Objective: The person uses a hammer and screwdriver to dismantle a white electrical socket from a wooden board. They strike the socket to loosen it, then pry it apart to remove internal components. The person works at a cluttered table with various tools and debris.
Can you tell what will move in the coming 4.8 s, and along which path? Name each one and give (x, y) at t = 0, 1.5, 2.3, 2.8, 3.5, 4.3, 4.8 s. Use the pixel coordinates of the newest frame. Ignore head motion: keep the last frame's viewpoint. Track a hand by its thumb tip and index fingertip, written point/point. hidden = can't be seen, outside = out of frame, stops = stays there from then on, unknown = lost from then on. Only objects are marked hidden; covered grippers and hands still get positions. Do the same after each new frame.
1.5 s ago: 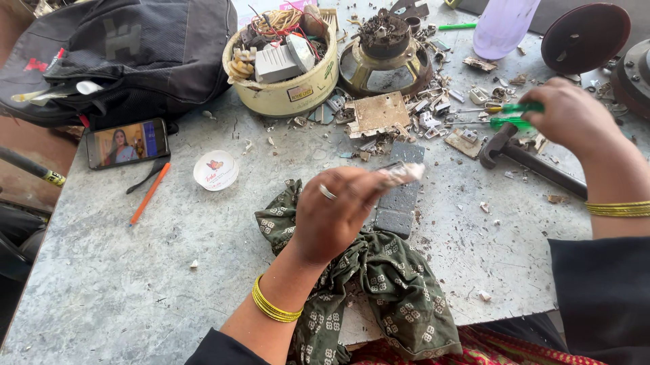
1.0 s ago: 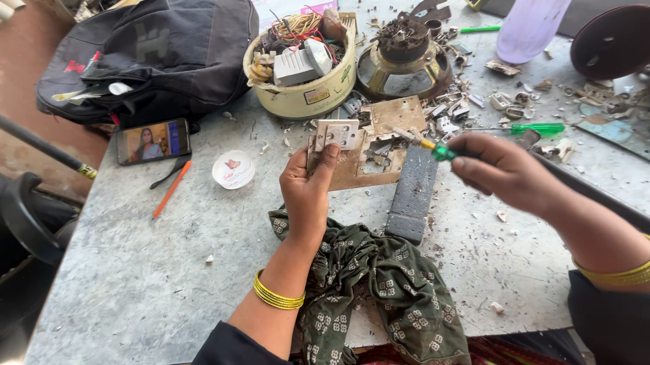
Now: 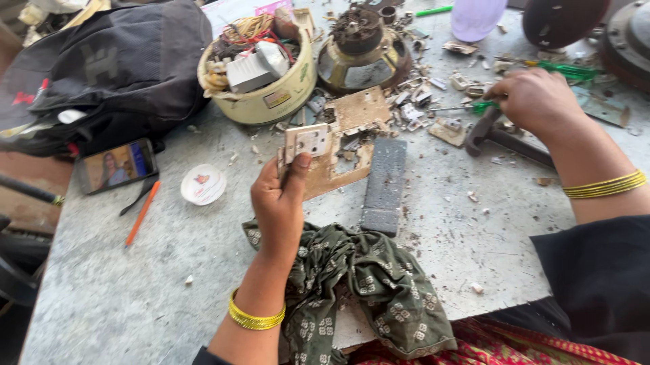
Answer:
white socket on wooden board: (315, 150) (323, 152) (334, 154) stops
green screwdriver with long steel shaft: (481, 105) (401, 170) (405, 166) (398, 155) (400, 161) (402, 163) (395, 158)
left hand: (305, 157)/(308, 157) (321, 163)/(315, 157) (335, 166)/(323, 153) stops
right hand: (500, 102)/(492, 94) (405, 180)/(390, 163) (404, 175)/(395, 152) (406, 171)/(392, 156) (401, 171)/(397, 158) (404, 171)/(400, 158) (401, 180)/(397, 156)

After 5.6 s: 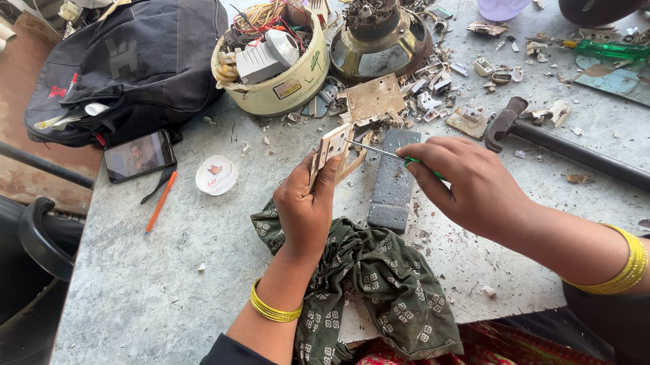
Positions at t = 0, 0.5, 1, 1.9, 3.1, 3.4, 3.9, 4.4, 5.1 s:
green screwdriver with long steel shaft: (408, 160) (407, 182) (403, 185) (405, 178) (405, 179) (402, 185) (398, 189) (397, 193) (406, 179)
left hand: (335, 159)/(326, 150) (337, 161)/(329, 147) (341, 163)/(331, 148) (341, 163)/(332, 149) (337, 164)/(330, 137) (337, 165)/(330, 138) (339, 164)/(333, 139) stops
right hand: (409, 170)/(403, 152) (406, 195)/(397, 176) (407, 187)/(391, 180) (409, 185)/(396, 172) (415, 195)/(384, 184) (401, 199)/(395, 174) (403, 200)/(388, 175) (394, 200)/(374, 183) (418, 196)/(385, 172)

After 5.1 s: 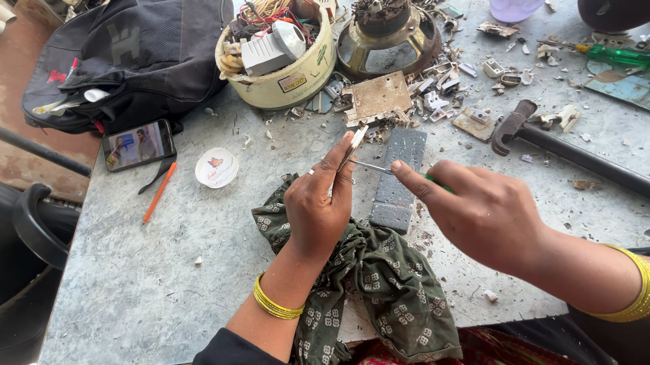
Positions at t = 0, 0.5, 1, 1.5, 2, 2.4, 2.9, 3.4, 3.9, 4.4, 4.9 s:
white socket on wooden board: (355, 140) (363, 141) (384, 168) (390, 176) (399, 172) (401, 167) (397, 166) (396, 164) stops
green screwdriver with long steel shaft: (418, 176) (426, 175) (467, 170) (516, 168) stops
left hand: (352, 160)/(348, 133) (356, 163)/(355, 137) (378, 181)/(372, 146) (399, 208)/(395, 192) (389, 187)/(389, 163) (393, 194)/(392, 169) (389, 189)/(386, 177) (391, 189)/(383, 183) (394, 191)/(390, 182) stops
right hand: (429, 195)/(397, 168) (428, 180)/(402, 169) (457, 184)/(453, 166) (420, 203)/(413, 192) (427, 169)/(427, 163) (419, 179)/(407, 181) (419, 179)/(410, 180) (418, 188)/(411, 185) (431, 188)/(425, 178) (416, 188)/(419, 176) (417, 193)/(418, 180)

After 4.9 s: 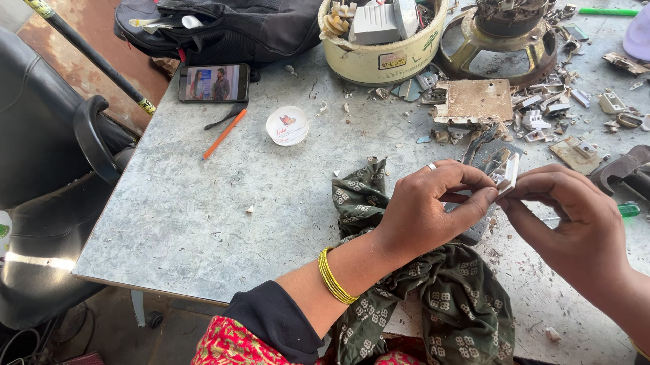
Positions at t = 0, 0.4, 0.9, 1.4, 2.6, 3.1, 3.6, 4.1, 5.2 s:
white socket on wooden board: (505, 169) (504, 170) (514, 166) (517, 178) (508, 175) stops
left hand: (491, 198)/(490, 187) (489, 197)/(488, 187) (495, 200)/(495, 188) (501, 204)/(499, 198) (493, 196)/(493, 186) stops
right hand: (507, 207)/(513, 195) (507, 204)/(512, 191) (516, 198)/(527, 183) (521, 211)/(527, 195) (512, 201)/(516, 189) (512, 202)/(518, 190) (512, 202)/(515, 190) (508, 207)/(515, 193) (512, 202)/(518, 192)

